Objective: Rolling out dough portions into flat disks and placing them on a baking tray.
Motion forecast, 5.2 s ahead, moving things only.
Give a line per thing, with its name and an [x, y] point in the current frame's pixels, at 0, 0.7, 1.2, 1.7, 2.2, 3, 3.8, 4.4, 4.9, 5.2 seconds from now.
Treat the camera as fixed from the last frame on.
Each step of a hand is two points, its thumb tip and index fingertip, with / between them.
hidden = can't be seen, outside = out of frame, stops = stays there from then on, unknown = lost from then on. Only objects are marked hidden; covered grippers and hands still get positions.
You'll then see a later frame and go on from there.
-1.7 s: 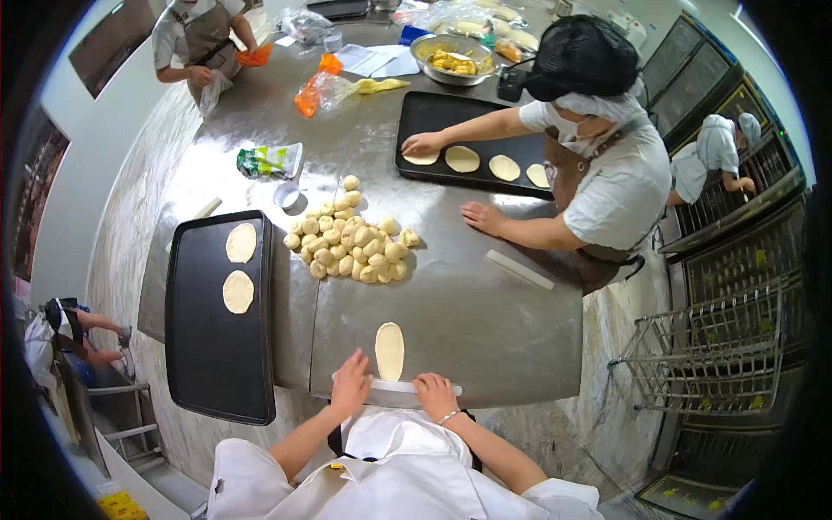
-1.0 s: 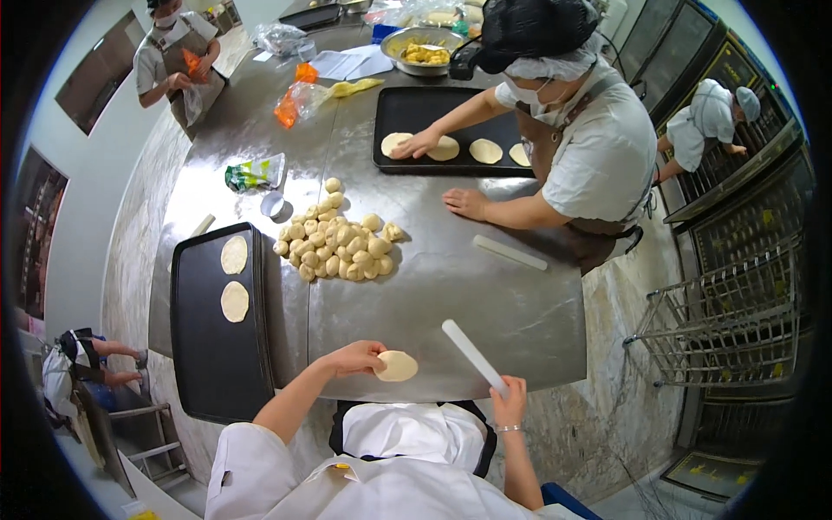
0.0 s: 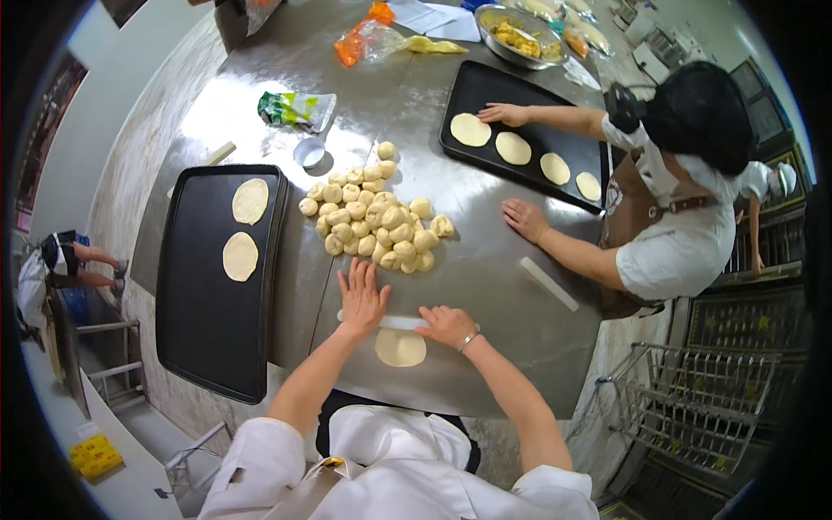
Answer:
white rolling pin: [400, 322] [397, 377] [400, 350] [402, 343] [401, 376] [401, 310] [404, 277] stops
pale dough piece: [400, 346] [399, 348] [399, 350] [401, 347] [401, 345] [403, 349] [403, 358] [251, 336] [249, 315] [244, 312]
left hand: [385, 289]/[370, 265] [374, 377]/[367, 349] [374, 341]/[367, 313] [376, 341]/[364, 313] [376, 364]/[367, 339] [370, 270]/[367, 255] [391, 341]/[387, 336] [253, 340]/[245, 328] [248, 297]/[240, 294] [244, 292]/[237, 292]
right hand: [418, 332]/[424, 311] [422, 379]/[431, 358] [429, 339]/[440, 318] [429, 341]/[442, 317] [429, 367]/[439, 347] [438, 277]/[447, 263] [418, 339]/[417, 332] [274, 337]/[275, 326] [257, 297]/[267, 292] [256, 294]/[261, 290]

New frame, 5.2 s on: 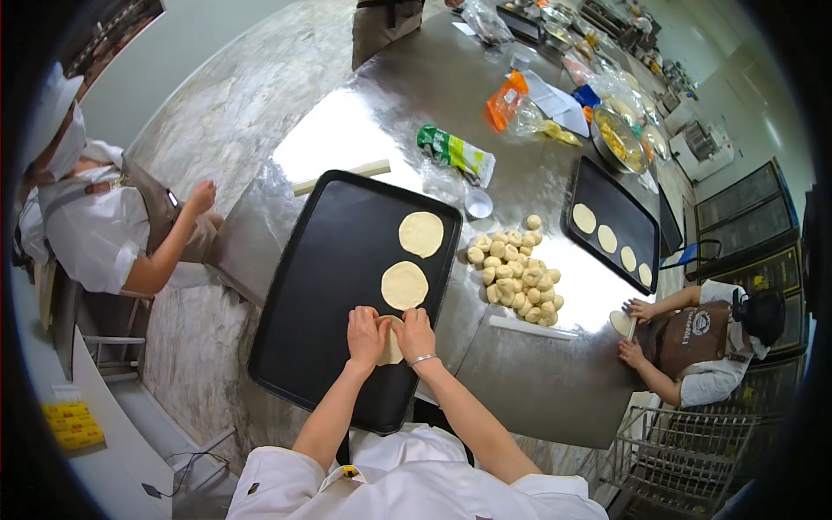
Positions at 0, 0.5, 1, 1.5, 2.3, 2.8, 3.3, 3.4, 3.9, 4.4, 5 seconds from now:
white rolling pin: [533, 328] [533, 328] [533, 328] [533, 328] [533, 328] [508, 336] [510, 407] [525, 406] [547, 390] [514, 406] [514, 385]
pale dough piece: hidden hidden hidden hidden hidden hidden [519, 300] [534, 315] [523, 357] [510, 397] [511, 386]
left hand: [387, 319]/[379, 318] [383, 365]/[383, 360] [377, 377]/[381, 364] [360, 353]/[366, 336] [400, 382]/[394, 353] [478, 337]/[485, 328] [534, 301]/[517, 292] [543, 324]/[528, 315] [515, 405]/[518, 383] [493, 404]/[493, 384] [502, 367]/[499, 343]
right hand: [395, 323]/[403, 320] [404, 364]/[401, 355] [397, 379]/[392, 361] [402, 367]/[406, 341] [425, 374]/[428, 355] [526, 355]/[530, 339] [517, 432]/[525, 419] [530, 431]/[538, 418] [548, 415]/[557, 404] [521, 409]/[528, 394] [523, 391]/[527, 370]

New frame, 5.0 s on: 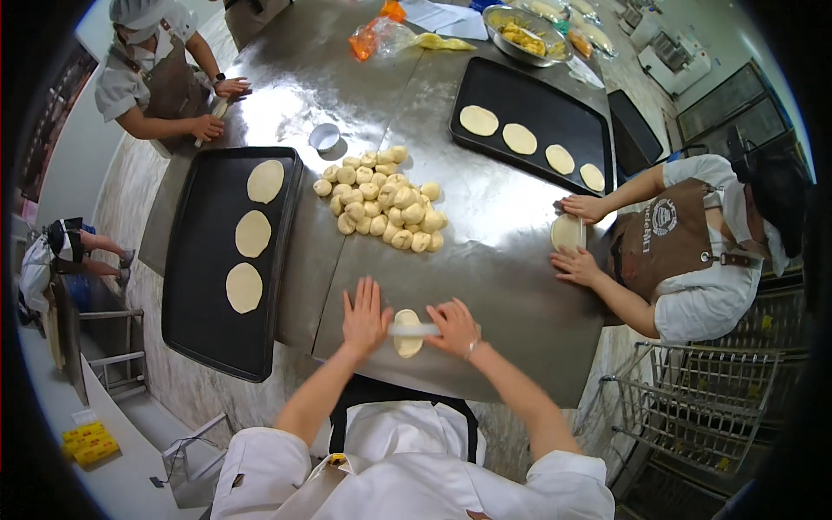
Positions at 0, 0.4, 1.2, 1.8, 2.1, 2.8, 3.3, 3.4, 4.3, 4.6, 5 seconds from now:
white rolling pin: [410, 330] [412, 379] [472, 335] [413, 311] [409, 296] [407, 362] [408, 331] [410, 313] [402, 360] [400, 368] [409, 291]
left hand: [391, 310]/[378, 282] [381, 376]/[382, 352] [393, 345]/[391, 337] [384, 289]/[376, 264] [382, 263]/[366, 238] [385, 378]/[379, 349] [381, 323]/[375, 296] [384, 295]/[376, 268] [380, 349]/[372, 322] [374, 380]/[367, 353] [380, 259]/[373, 237]
right hand: [428, 338]/[430, 313] [435, 385]/[434, 373] [485, 370]/[496, 354] [428, 298]/[437, 279] [418, 307]/[423, 286] [428, 369]/[435, 350] [435, 321]/[447, 299] [440, 293]/[455, 270] [429, 352]/[438, 329] [428, 373]/[430, 354] [434, 261]/[440, 248]

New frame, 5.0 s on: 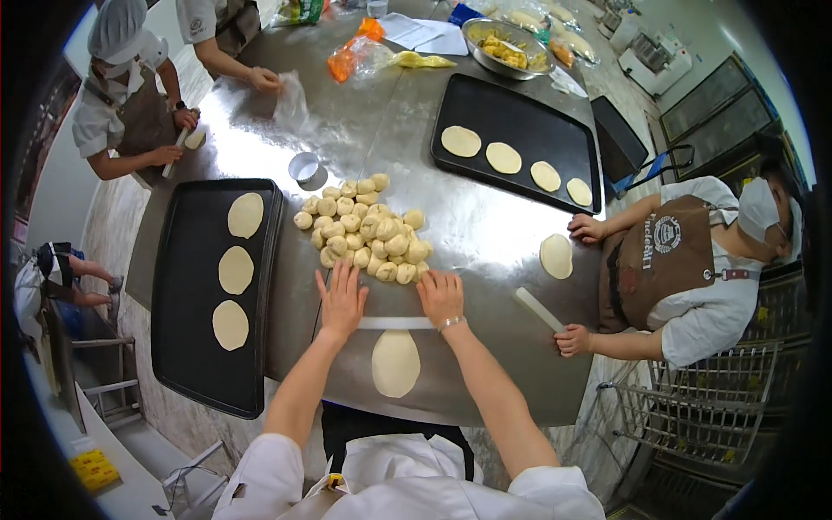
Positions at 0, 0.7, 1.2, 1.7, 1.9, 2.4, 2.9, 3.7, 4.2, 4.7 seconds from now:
white rolling pin: [394, 322] [391, 289] [391, 289] [391, 289] [391, 289] [391, 289] [391, 289] [389, 293] [427, 374] [461, 354]
pale dough piece: [395, 361] [394, 364] [378, 398] [225, 396] [230, 385] stops
pale dough piece: hidden hidden hidden hidden hidden hidden hidden hidden [324, 255] [378, 357]
left hand: [363, 291]/[354, 268] [386, 340]/[381, 332] [364, 383]/[359, 378] [227, 389]/[222, 381] [233, 373]/[226, 369] [219, 370]/[214, 365] [230, 397]/[225, 379] [301, 328]/[303, 319] [332, 252]/[325, 249] [396, 365]/[391, 341]
right hand: [418, 289]/[423, 276] [406, 335]/[408, 318] [396, 379]/[398, 373] [251, 392]/[248, 372] [252, 378]/[253, 361] [251, 370]/[248, 355] [266, 402]/[255, 381] [423, 303]/[427, 289] [440, 407]/[448, 388] [469, 389]/[481, 370]

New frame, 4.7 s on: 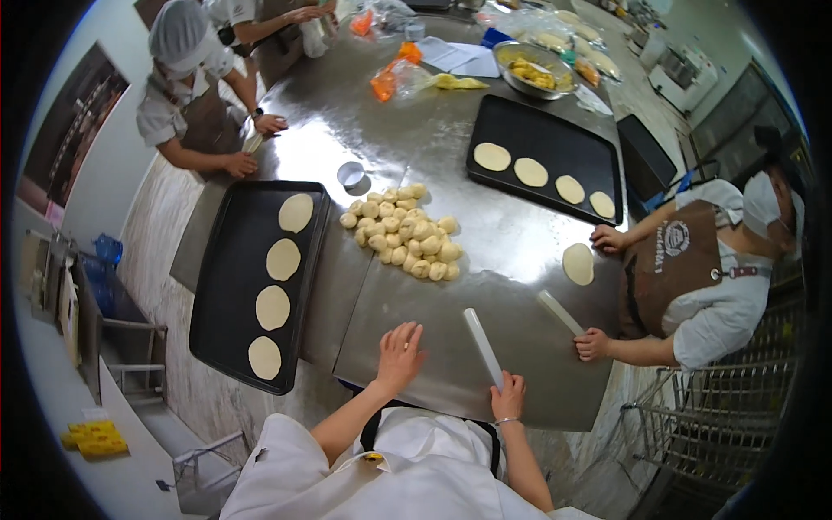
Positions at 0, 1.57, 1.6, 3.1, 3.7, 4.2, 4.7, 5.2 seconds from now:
white rolling pin: [485, 351] [409, 401] [410, 402] [428, 319] [425, 344] [424, 380] [428, 333] [424, 359]
left hand: [423, 356]/[420, 331] [386, 392]/[384, 370] [384, 381]/[381, 360] [397, 288]/[386, 268] [399, 328]/[392, 300] [394, 391]/[391, 366] [401, 312]/[394, 287] [392, 363]/[385, 338]
right hand: [490, 387]/[503, 369] [426, 410]/[431, 396] [428, 413]/[433, 399] [431, 314]/[440, 299] [443, 324]/[455, 304] [438, 391]/[446, 372] [453, 309]/[467, 290] [440, 363]/[451, 341]

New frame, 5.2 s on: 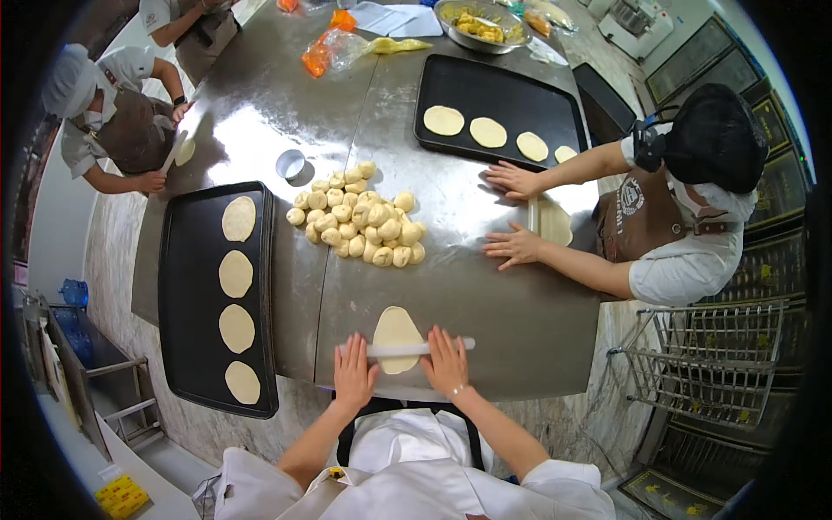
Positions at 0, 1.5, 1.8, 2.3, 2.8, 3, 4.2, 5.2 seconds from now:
white rolling pin: [406, 350] [395, 270] stops
pale dough piece: [397, 341] [400, 336] [406, 339] [339, 367] [226, 348] [230, 347] [221, 346] [218, 347]
left hand: [372, 359]/[360, 334] [384, 325]/[377, 312] [394, 328]/[391, 323] [316, 366]/[312, 359] [213, 346]/[209, 345] [216, 338]/[210, 339] [232, 376]/[219, 359] [234, 380]/[221, 359]
right hand: [423, 351]/[431, 326] [412, 316]/[412, 306] [410, 311]/[407, 300] [334, 348]/[338, 343] [224, 346]/[226, 332] [225, 340]/[228, 327] [243, 351]/[230, 339] [237, 366]/[227, 345]

